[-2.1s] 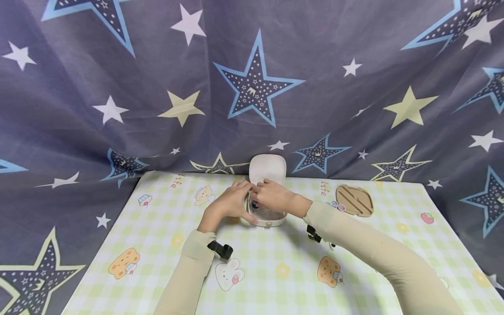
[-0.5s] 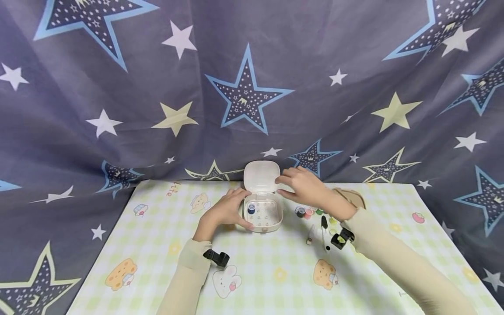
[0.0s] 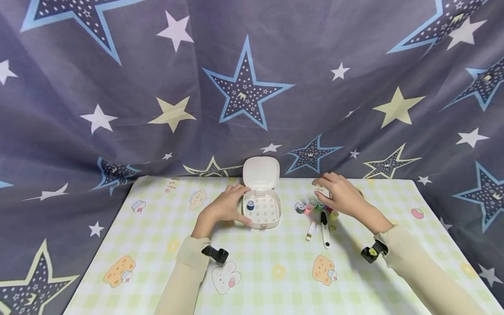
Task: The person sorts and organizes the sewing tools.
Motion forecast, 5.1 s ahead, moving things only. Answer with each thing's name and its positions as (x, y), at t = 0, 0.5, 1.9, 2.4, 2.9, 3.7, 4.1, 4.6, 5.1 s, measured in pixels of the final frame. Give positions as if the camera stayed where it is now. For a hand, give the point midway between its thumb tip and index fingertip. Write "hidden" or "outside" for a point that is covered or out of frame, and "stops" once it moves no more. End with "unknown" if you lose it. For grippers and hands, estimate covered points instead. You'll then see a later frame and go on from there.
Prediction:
dark navy thread spool: (299, 207) (299, 207) (300, 207) (300, 207) (300, 205) (295, 196) (279, 194) (265, 197) (259, 201)
right hand: (305, 188) (302, 203) (294, 205) (293, 205) (292, 205) (288, 194) (273, 193) (259, 196) (253, 198)

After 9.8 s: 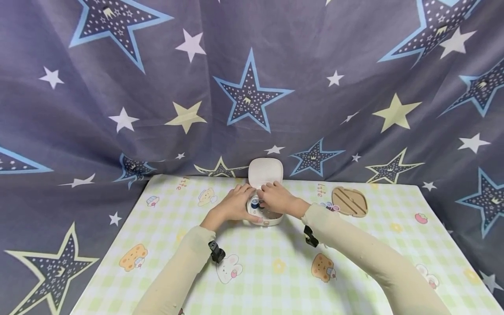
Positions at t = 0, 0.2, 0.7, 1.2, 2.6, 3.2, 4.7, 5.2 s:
right hand: (255, 202) (255, 201) (254, 201) (256, 200) (303, 206) (304, 208) stops

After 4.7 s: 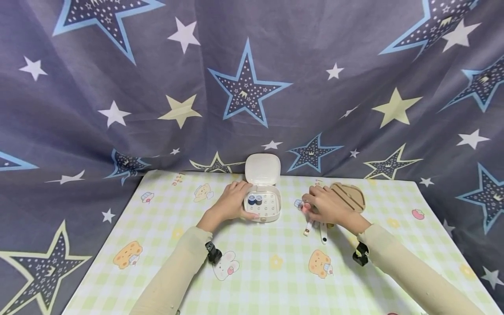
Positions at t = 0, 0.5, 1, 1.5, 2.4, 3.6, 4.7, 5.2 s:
pink thread spool: (306, 206) (307, 206) (302, 204) (296, 196) (276, 186) (268, 194) (266, 200) (266, 199)
right hand: (298, 206) (300, 207) (296, 203) (291, 194) (271, 183) (262, 195) (260, 198) (260, 198)

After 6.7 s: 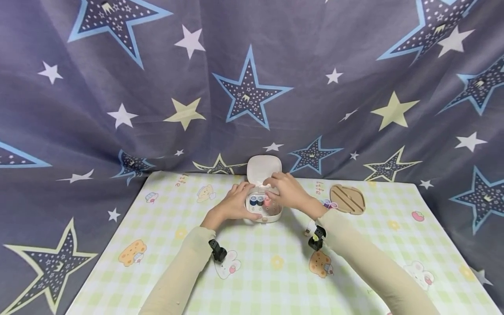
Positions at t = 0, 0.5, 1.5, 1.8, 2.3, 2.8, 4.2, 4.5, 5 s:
green thread spool: (319, 205) (319, 205) (318, 204) (317, 204) (317, 204) (316, 204) (309, 203) (300, 199) (286, 194)
right hand: (259, 188) (292, 180) (306, 200) (307, 201) (306, 201) (307, 203) (301, 199) (293, 196) (279, 192)

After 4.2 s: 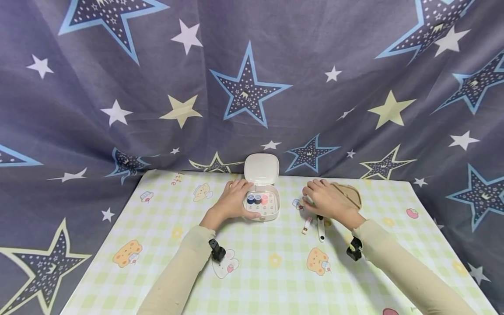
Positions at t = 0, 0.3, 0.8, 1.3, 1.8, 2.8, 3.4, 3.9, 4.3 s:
green thread spool: (306, 201) (298, 198) (284, 193) (278, 193) (276, 194) (274, 196) (272, 198) stops
right hand: (298, 198) (291, 194) (277, 190) (270, 192) (269, 194) (268, 195) stops

